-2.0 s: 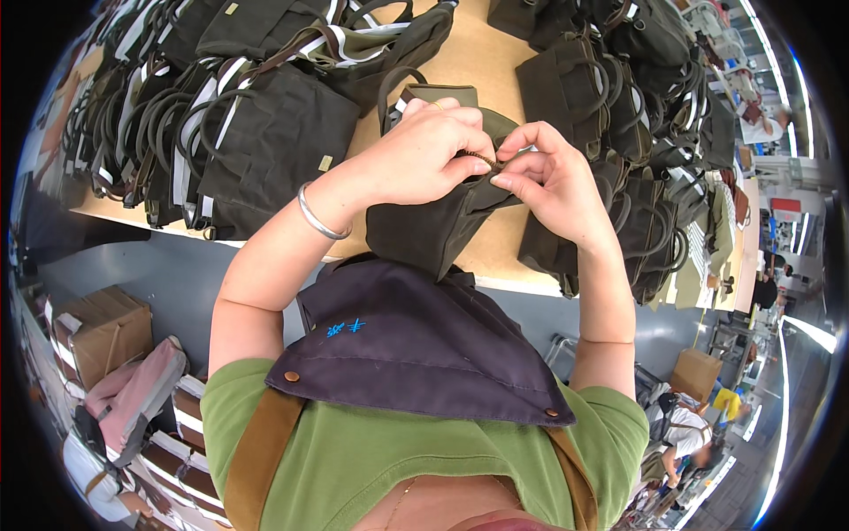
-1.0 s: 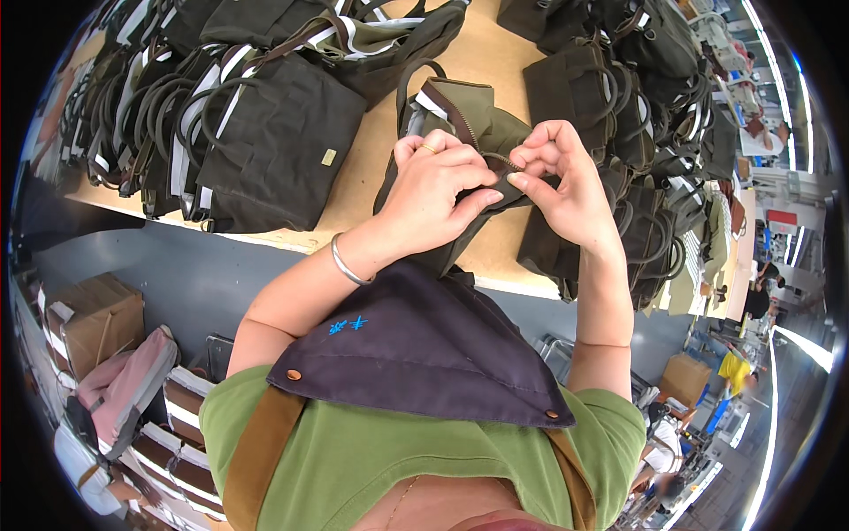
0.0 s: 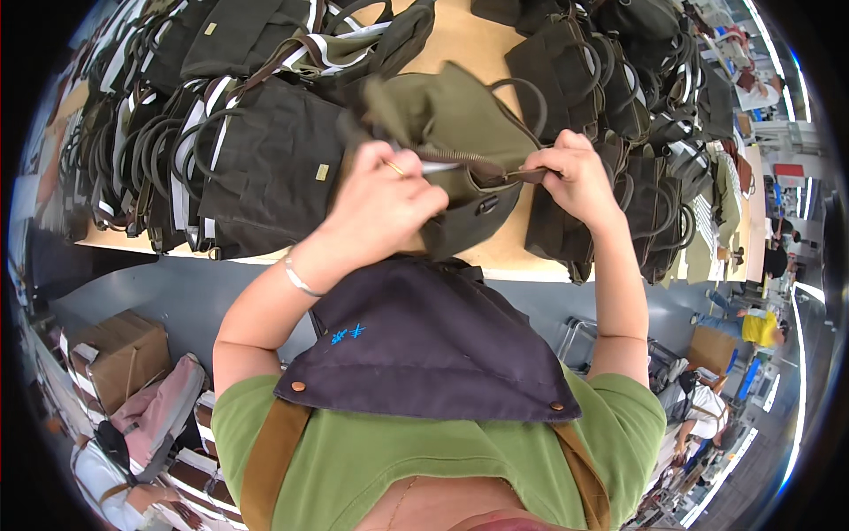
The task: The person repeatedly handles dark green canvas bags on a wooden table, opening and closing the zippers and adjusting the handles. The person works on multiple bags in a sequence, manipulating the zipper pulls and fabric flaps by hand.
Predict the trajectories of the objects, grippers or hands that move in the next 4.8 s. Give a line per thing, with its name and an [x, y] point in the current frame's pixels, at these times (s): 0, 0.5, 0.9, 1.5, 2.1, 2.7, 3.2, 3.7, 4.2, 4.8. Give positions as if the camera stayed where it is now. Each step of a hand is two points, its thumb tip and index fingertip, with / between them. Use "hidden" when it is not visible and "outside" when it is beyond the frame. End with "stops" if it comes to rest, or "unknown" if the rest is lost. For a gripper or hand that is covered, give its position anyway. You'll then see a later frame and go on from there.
dark green canvas bag: [454, 159] [446, 153] [454, 149] [458, 159] [451, 181] [451, 183] [452, 184] [455, 183] [453, 178] [449, 170]
left hand: [418, 209]/[430, 201] [443, 203]/[447, 189] [442, 188]/[457, 183] [439, 192]/[440, 181] [442, 188]/[438, 174] [423, 199]/[420, 175] [424, 191]/[421, 171] [424, 192]/[422, 172] [420, 190]/[413, 173] [432, 167]/[424, 160]
right hand: [549, 177]/[533, 167] [517, 187]/[508, 176] [483, 211]/[484, 191] [476, 177]/[469, 170] [461, 183]/[451, 174] [456, 191]/[450, 180] [460, 191]/[449, 188] [466, 197]/[453, 193] [453, 209]/[455, 196] [462, 166]/[456, 161]

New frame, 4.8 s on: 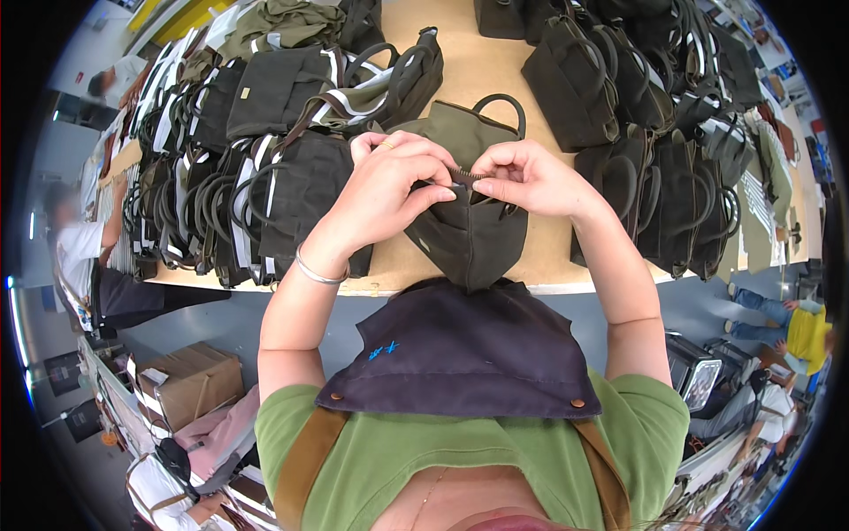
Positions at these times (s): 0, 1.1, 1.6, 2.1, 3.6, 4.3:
dark green canvas bag: [464, 196] [460, 202] [465, 199] [471, 194] [476, 203] [494, 198]
left hand: [447, 197]/[438, 192] [451, 194]/[438, 192] [448, 192]/[435, 191] [451, 192]/[438, 191] [443, 207]/[450, 197] [461, 231]/[459, 219]
right hand: [477, 191]/[472, 187] [478, 190]/[473, 186] [478, 187]/[473, 185] [479, 190]/[477, 186] [455, 223]/[467, 222] [498, 257]/[508, 215]

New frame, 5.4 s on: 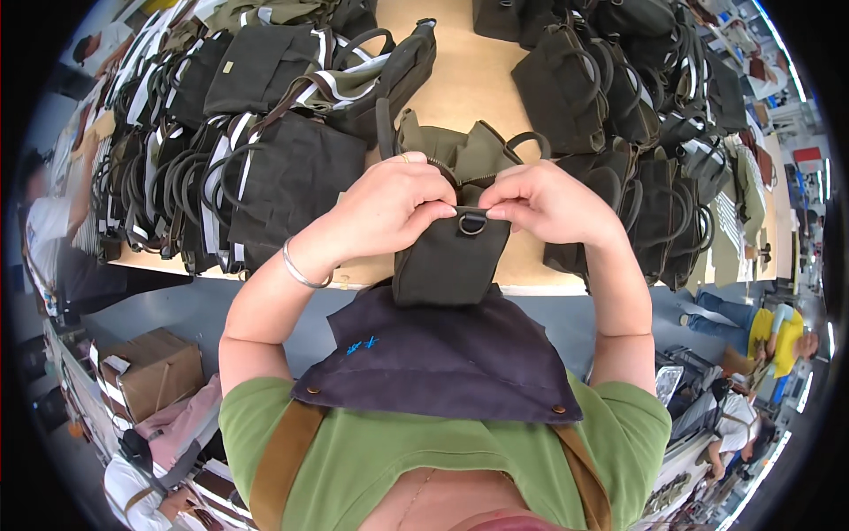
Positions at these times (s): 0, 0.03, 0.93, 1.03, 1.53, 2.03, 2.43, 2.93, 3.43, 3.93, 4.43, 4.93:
dark green canvas bag: [454, 212] [453, 213] [460, 163] [460, 169] [469, 165] [518, 96] [513, 92] stops
dark green canvas bag: [378, 82] [378, 82] [378, 82] [378, 82] [378, 82] [378, 82] [362, 82] [473, 156] [480, 174] [463, 180] [458, 181] [462, 196]
left hand: [449, 214]/[448, 205] [449, 214]/[447, 205] [441, 232]/[446, 221] [414, 216]/[412, 192] [474, 226]/[467, 179] [422, 205]/[422, 177] [384, 180]/[374, 158] [315, 143]/[308, 135] [432, 190]/[442, 173] [438, 185]/[432, 164] [504, 255]/[492, 235] [438, 262]/[437, 241]
right hand: [497, 213]/[484, 207] [495, 212]/[483, 207] [474, 228]/[471, 223] [505, 214]/[506, 201] [483, 154]/[485, 151] [539, 65]/[559, 53] [388, 51]/[385, 72] [600, 136]/[583, 176] [618, 157]/[588, 197] [573, 168]/[554, 185] [501, 207]/[491, 196] [502, 218]/[504, 211]

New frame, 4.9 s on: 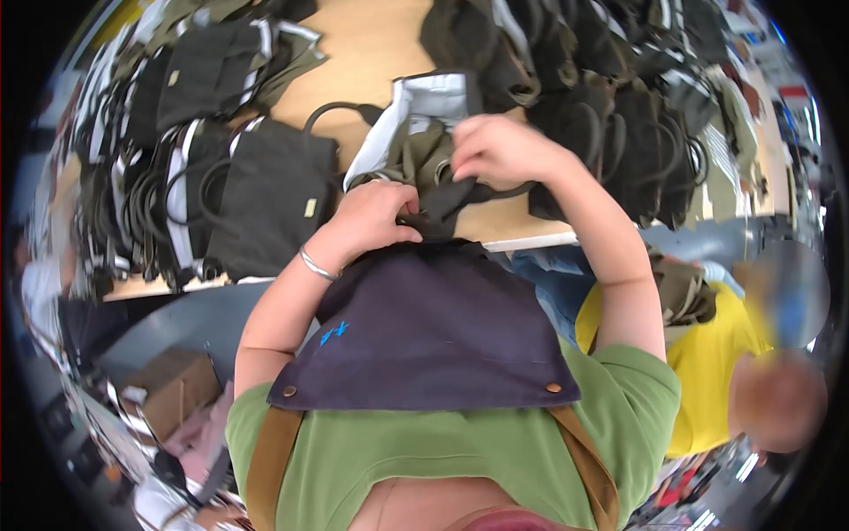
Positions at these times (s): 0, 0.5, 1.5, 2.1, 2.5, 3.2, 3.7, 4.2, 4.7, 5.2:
left hand: [410, 229]/[405, 208] [378, 217]/[389, 194] [396, 189]/[422, 175] [390, 172]/[393, 158] [403, 194]/[388, 159] [420, 194]/[400, 179] [415, 175]/[404, 162] [398, 152]/[394, 132] [448, 233]/[447, 216] [432, 201]/[429, 192]
right hand: [468, 172]/[469, 164] [458, 204]/[446, 184] [433, 149]/[423, 143] [420, 192]/[404, 170] [439, 165]/[421, 146] [453, 167]/[459, 150] [460, 166]/[464, 155] [450, 194]/[451, 179] [429, 174]/[431, 174] [436, 162]/[421, 155]

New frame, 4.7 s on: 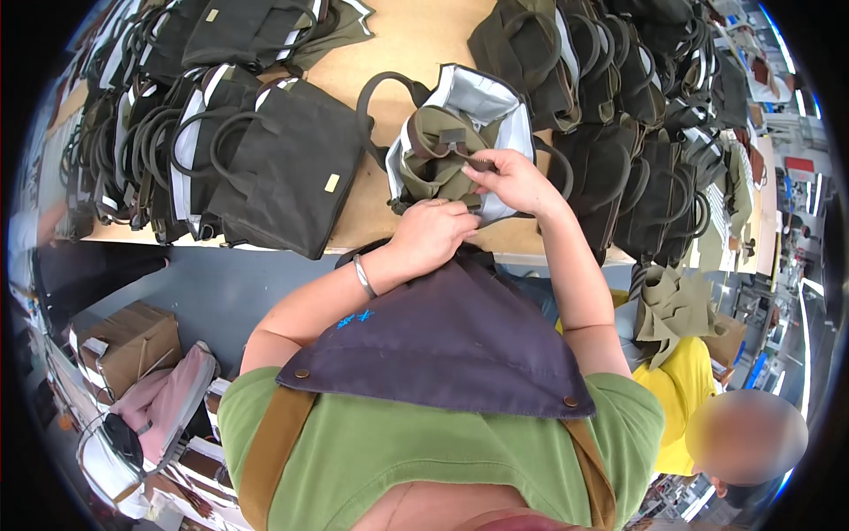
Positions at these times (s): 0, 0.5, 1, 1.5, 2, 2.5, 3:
dark green canvas bag: [462, 149] [462, 167] [456, 166] [451, 170] stops
left hand: [468, 237]/[471, 220] [477, 204]/[474, 194] [475, 190]/[470, 173] [467, 173]/[450, 157] [470, 171]/[454, 160] stops
right hand: [463, 176]/[462, 176] [487, 166]/[470, 155] [482, 145]/[463, 134] [497, 145]/[471, 147] [510, 146]/[481, 152] [507, 149]/[483, 151] [511, 151]/[494, 154]

